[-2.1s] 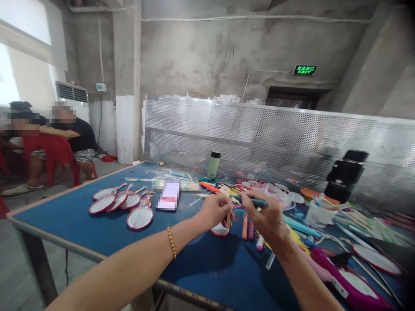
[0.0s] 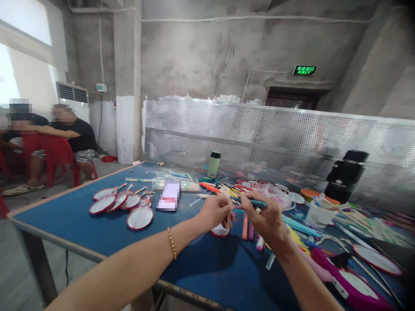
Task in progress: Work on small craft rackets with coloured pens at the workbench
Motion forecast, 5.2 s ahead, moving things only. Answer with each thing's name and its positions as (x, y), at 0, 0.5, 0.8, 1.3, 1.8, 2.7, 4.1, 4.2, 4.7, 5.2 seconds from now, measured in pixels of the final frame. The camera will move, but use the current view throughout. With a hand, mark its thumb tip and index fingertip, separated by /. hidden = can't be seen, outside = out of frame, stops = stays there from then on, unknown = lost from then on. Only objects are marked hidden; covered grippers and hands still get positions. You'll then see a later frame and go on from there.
teal marker pen: (254, 202) (252, 202) (254, 202) (253, 203) (263, 202) (284, 255) (278, 266) (277, 266) (278, 266) (276, 264)
wooden craft stick: (229, 214) (229, 214) (229, 214) (230, 216) (231, 219) (232, 253) (234, 257) stops
left hand: (234, 209)/(232, 214) (234, 208)/(232, 214) (235, 208)/(232, 214) (235, 209)/(232, 213) (238, 218)/(236, 218) (235, 259)/(239, 257) (239, 261)/(241, 277) stops
right hand: (242, 196)/(239, 203) (241, 197)/(238, 205) (242, 197)/(239, 203) (242, 198)/(239, 204) (250, 195)/(247, 203) (268, 240)/(266, 235) (263, 253)/(256, 253) (265, 252)/(256, 254) stops

